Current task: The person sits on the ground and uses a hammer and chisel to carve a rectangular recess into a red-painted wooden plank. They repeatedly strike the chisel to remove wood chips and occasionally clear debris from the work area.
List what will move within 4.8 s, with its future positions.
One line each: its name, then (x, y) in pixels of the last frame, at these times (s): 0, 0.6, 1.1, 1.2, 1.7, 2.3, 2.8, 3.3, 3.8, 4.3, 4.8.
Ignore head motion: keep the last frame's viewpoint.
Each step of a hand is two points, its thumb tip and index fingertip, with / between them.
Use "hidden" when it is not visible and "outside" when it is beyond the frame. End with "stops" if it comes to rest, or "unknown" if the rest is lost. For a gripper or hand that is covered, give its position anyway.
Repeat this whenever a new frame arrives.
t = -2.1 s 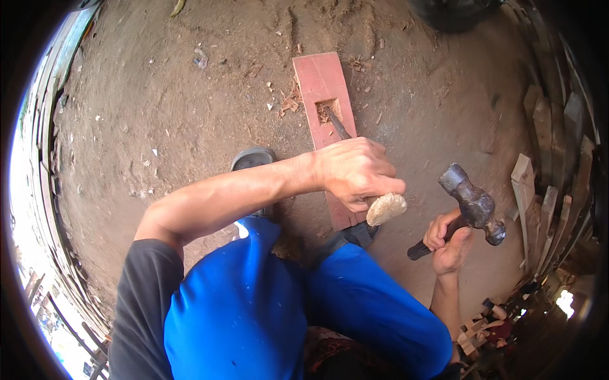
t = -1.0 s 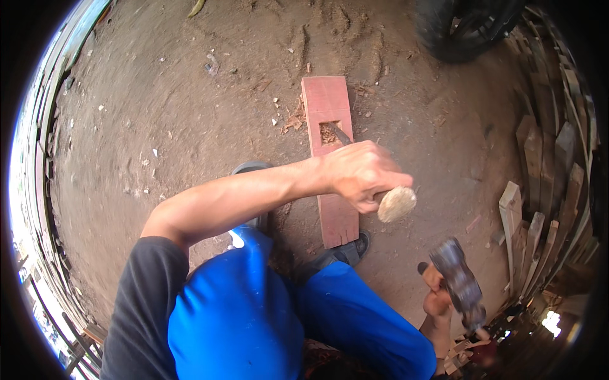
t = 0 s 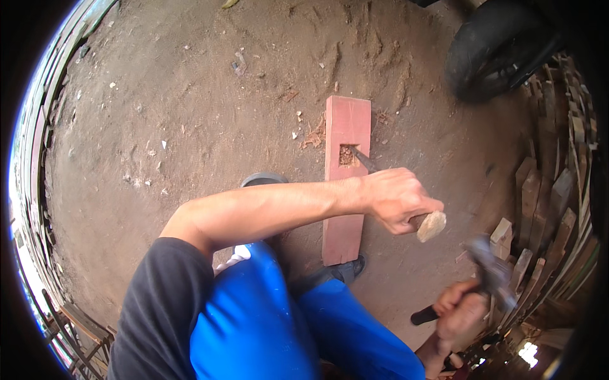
ball-peen hammer: (473, 290) (472, 279) (449, 272) (447, 272) (430, 261) (417, 259) (397, 296) (423, 294) (494, 317) (464, 240) (464, 253)
wooden-handled chisel: (394, 190) (419, 152) (376, 150) (384, 153) (378, 151) (369, 192) (374, 209) (380, 202) (392, 182) (398, 168) (388, 104)
left hand: (410, 220)/(426, 213) (436, 172)/(446, 166) (395, 155)/(401, 153) (401, 155)/(409, 152) (390, 145)/(389, 142) (373, 190)/(385, 197) (373, 237)/(386, 227) (385, 229)/(396, 221) (410, 214)/(419, 202) (423, 192)/(435, 183) (401, 107)/(402, 99)
right hand: (483, 299)/(457, 300) (481, 281)/(452, 292) (457, 277)/(431, 292) (454, 277)/(429, 292) (434, 269)/(411, 282) (421, 268)/(398, 285) (399, 302)/(395, 296) (411, 309)/(416, 303) (476, 313)/(464, 303) (466, 247)/(444, 269) (473, 252)/(448, 274)

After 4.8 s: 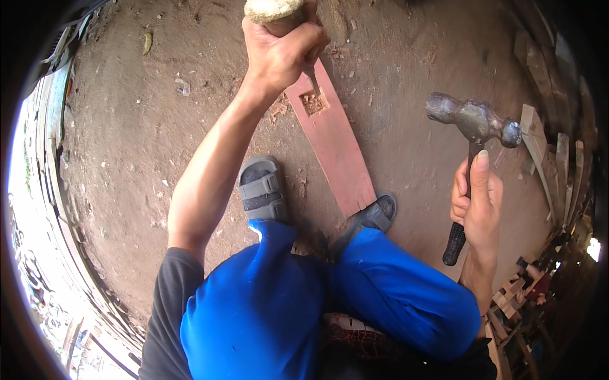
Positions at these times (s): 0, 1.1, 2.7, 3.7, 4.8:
ball-peen hammer: (473, 160) (451, 167) (474, 180) (456, 170) (380, 197)
wooden-handled chisel: (295, 43) (326, 117) (361, 109) (291, 24) (258, 144)
left hand: (311, 37)/(304, 30) (353, 114)/(347, 109) (393, 132)/(402, 116) (313, 8)/(307, 10) (284, 146)/(295, 99)
right hand: (483, 154)/(465, 191) (456, 174)/(437, 205) (476, 182)/(466, 204) (457, 154)/(455, 189) (373, 199)/(380, 213)

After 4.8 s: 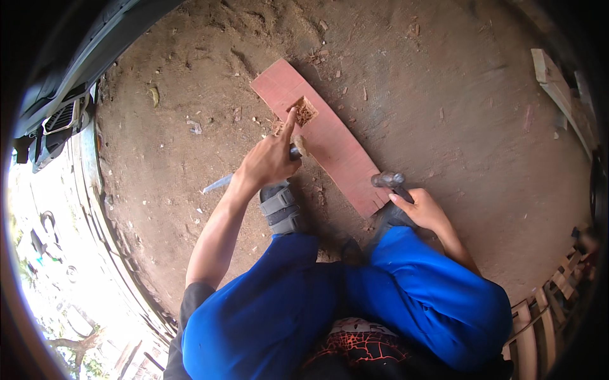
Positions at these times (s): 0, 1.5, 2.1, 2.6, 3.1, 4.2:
ball-peen hammer: (401, 192) (390, 183) (412, 174) (446, 162) (348, 120) (319, 108)
wooden-handled chisel: (265, 163) (240, 107) (238, 69) (301, 45) (264, 80) (230, 101)
red wooden plank: (324, 136) (326, 139) (343, 129) (369, 108) (375, 102) (368, 105)
left hand: (289, 161)/(289, 114) (274, 113)/(276, 58) (285, 86)/(277, 59) (332, 53)/(315, 39) (291, 71)/(287, 51) (249, 91)/(256, 68)
right hand: (392, 196)/(404, 209) (369, 220)/(395, 182) (385, 203)/(415, 172) (432, 168)/(442, 162) (365, 133)/(354, 145) (326, 111)/(328, 126)

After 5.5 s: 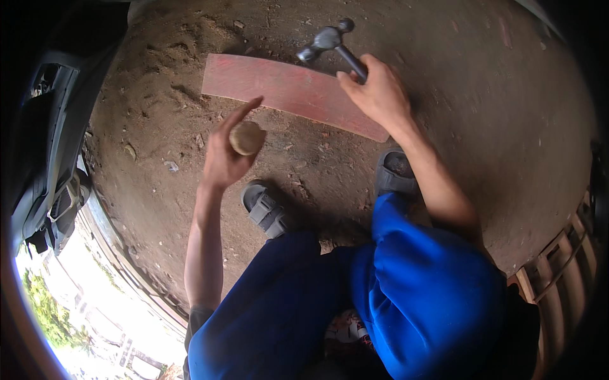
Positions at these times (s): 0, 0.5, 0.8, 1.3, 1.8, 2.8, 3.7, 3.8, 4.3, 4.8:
ball-peen hammer: (356, 66) (399, 96) (394, 97) (392, 101) (369, 182) (387, 155) (363, 110) (358, 114) (372, 123) (433, 114)
wooden-handled chisel: (238, 147) (264, 161) (262, 160) (259, 163) (179, 205) (277, 175) (316, 136) (318, 133) (332, 135) (387, 114)
red wooden plank: (297, 91) (297, 91) (299, 91) (298, 91) (271, 142) (271, 137) (254, 150) (254, 150) (254, 150) (280, 124)
left hand: (260, 135)/(261, 101) (284, 164)/(297, 120) (281, 167)/(296, 122) (279, 171)/(298, 124) (185, 189)/(171, 164) (324, 185)/(326, 156) (355, 136)/(319, 88) (352, 138)/(308, 90) (229, 152)/(241, 91) (239, 134)/(238, 83)
right hand: (338, 80)/(354, 82) (376, 116)/(397, 102) (376, 118)/(397, 100) (381, 121)/(397, 108) (369, 191)/(381, 179) (387, 161)/(390, 151) (377, 148)/(373, 109) (375, 139)/(369, 111) (386, 144)/(374, 124) (451, 147)/(430, 110)

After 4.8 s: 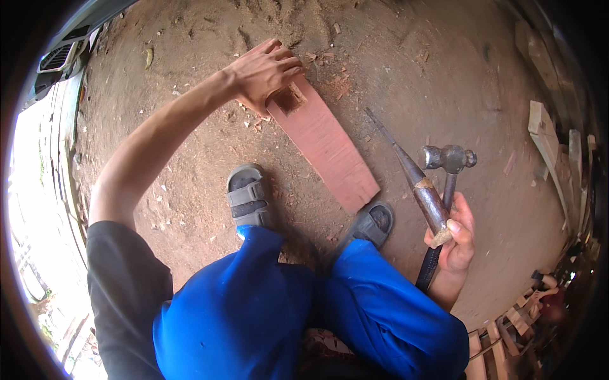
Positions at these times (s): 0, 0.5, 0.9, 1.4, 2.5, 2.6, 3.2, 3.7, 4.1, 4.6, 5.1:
ball-peen hammer: (447, 196) (436, 193) (407, 191) (404, 196) (385, 182) (385, 182) (395, 187) (396, 181) (396, 182) (391, 182) (390, 184)
wooden-handled chisel: (416, 179) (399, 181) (375, 188) (339, 182) (271, 163) (275, 173) (311, 199) (294, 174) (300, 187) (287, 198) (282, 200)
red wooden plank: (314, 131) (339, 134) (344, 144) stops
left hand: (267, 115)/(301, 72) (292, 143)/(291, 97) (334, 176)/(333, 129) (352, 179)/(342, 169) (302, 164)/(293, 159) (304, 172)/(297, 169) (320, 211)/(313, 185) (301, 174)/(308, 162) (302, 182)/(313, 165) (304, 188)/(306, 178) (302, 183)/(302, 173)
right hand: (453, 223)/(442, 191) (444, 222)/(430, 187) (417, 217)/(405, 191) (407, 215)/(402, 190) (365, 195)/(365, 197) (366, 197)/(366, 204) (382, 198)/(382, 214) (386, 192)/(388, 203) (384, 194)/(386, 207) (378, 196)/(379, 207) (380, 196)/(379, 208)

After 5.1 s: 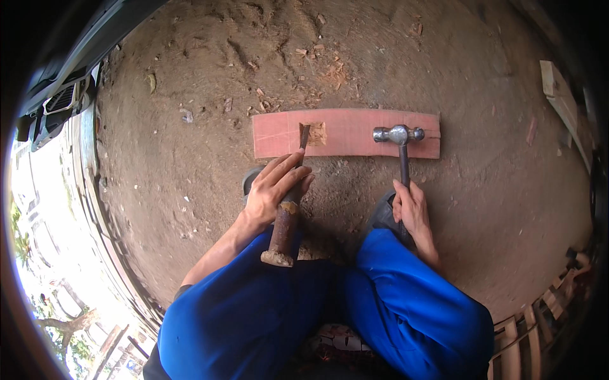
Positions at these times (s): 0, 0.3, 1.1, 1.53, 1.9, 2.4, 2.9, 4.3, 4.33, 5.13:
ball-peen hammer: (404, 168) (394, 175) (462, 156) (492, 178) (506, 192) (535, 207) (514, 176) (389, 160) (388, 159) (403, 138)
wooden-handled chisel: (290, 198) (293, 198) (344, 109) (347, 114) (345, 112) (348, 107) (347, 114) (257, 147) (258, 145) (270, 165)
left hand: (308, 178)/(306, 168) (310, 176)/(307, 166) (335, 119)/(327, 116) (339, 125)/(333, 118) (338, 125)/(332, 121) (342, 123)/(334, 119) (335, 127)/(334, 116) (280, 157)/(273, 140) (277, 161)/(271, 143) (288, 193)/(291, 180)
right hand: (395, 183)/(396, 195) (388, 189)/(391, 203) (451, 204)/(428, 201) (478, 214)/(448, 205) (491, 232)/(457, 213) (521, 235)/(474, 219) (498, 212)/(466, 215) (386, 169)/(390, 186) (386, 170)/(389, 187) (400, 163)/(418, 173)

